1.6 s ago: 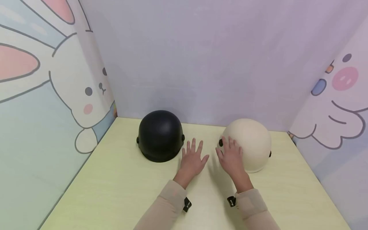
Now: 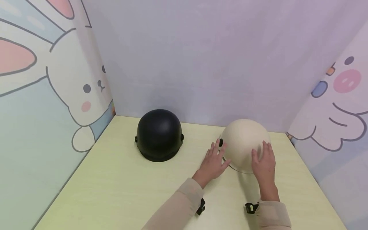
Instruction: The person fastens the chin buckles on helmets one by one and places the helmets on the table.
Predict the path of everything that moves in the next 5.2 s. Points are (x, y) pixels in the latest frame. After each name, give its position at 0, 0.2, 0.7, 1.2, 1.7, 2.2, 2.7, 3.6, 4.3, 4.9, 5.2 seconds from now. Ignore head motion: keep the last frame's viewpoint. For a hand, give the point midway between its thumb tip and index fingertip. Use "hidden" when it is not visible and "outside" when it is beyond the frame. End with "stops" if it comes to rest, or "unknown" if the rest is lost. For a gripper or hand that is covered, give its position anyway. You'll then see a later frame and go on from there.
cream helmet: (244, 145) (244, 145) (244, 145) (244, 145) (244, 145) (243, 144) (243, 142) (242, 140) (239, 139) stops
left hand: (230, 153) (233, 154) (238, 153) (240, 149) (242, 148) (239, 147) (236, 145) (227, 145) (221, 147) (220, 145) (219, 138)
right hand: (262, 147) (267, 148) (273, 149) (272, 149) (271, 149) (270, 145) (268, 140) (255, 132) (241, 130) stops

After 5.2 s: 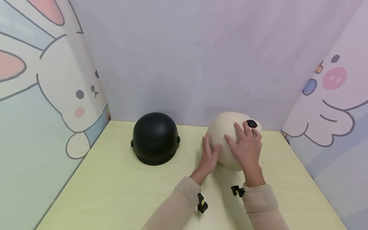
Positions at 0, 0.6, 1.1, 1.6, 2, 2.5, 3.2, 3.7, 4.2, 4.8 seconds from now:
cream helmet: (232, 141) (233, 141) (228, 140) (226, 139) (224, 140) (224, 142) (220, 144) (218, 145) (212, 148) (206, 153)
left hand: (215, 138) (216, 124) (216, 128) (216, 131) (212, 128) (217, 124) (211, 129) (201, 134) (191, 140) (184, 146)
right hand: (233, 130) (233, 134) (238, 133) (238, 135) (235, 137) (227, 143) (242, 147) (241, 151) (237, 154) (233, 158)

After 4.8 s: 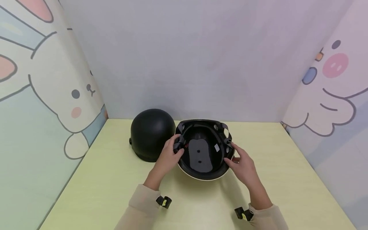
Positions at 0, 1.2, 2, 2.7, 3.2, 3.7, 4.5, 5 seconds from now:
left hand: (182, 142) (180, 145) (181, 138) (180, 129) (180, 124) (182, 130) stops
right hand: (231, 153) (233, 147) (240, 147) (238, 146) (236, 148) (232, 150) (242, 148) (244, 147)

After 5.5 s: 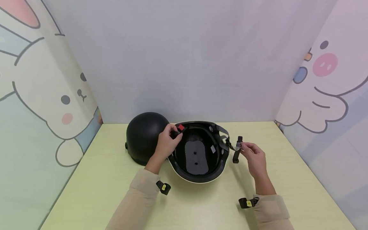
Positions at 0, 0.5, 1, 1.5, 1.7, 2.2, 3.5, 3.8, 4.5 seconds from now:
left hand: (179, 133) (179, 132) (182, 133) (182, 133) (183, 133) (185, 131) (188, 132) (189, 133) (190, 135)
right hand: (243, 145) (243, 145) (245, 143) (247, 142) (244, 142) (235, 137) (227, 134) (222, 135) (205, 134)

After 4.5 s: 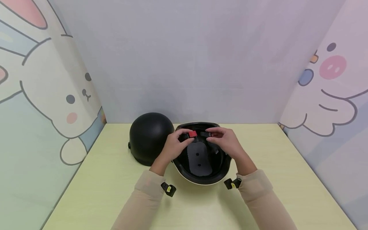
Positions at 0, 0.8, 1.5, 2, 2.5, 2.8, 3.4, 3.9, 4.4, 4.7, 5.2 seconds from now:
cream helmet: (201, 153) (202, 153) (202, 153) (202, 152) (202, 153) (202, 153) (204, 152) (209, 150) stops
left hand: (193, 136) (197, 141) (196, 143) (185, 139) (180, 143) (180, 147) (184, 152) (189, 156) (193, 157) stops
right hand: (207, 136) (201, 139) (209, 138) (224, 133) (230, 138) (229, 142) (228, 143) (232, 138) (230, 135) (227, 135) (222, 136)

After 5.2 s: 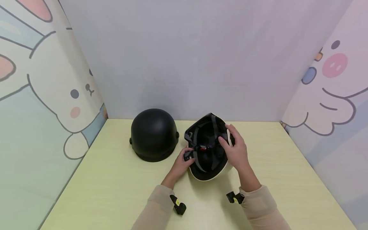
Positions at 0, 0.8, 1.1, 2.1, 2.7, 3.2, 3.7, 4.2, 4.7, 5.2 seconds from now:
cream helmet: (209, 147) (210, 146) (210, 147) (211, 147) (210, 147) (220, 145) (223, 143) (219, 144) (218, 144) (216, 144)
left hand: (194, 155) (194, 156) (193, 155) (224, 131) (232, 136) (226, 131) (216, 129) (206, 131) (207, 129) (226, 126)
right hand: (224, 132) (236, 134) (235, 134) (234, 133) (234, 134) (240, 132) (240, 129) (235, 129) stops

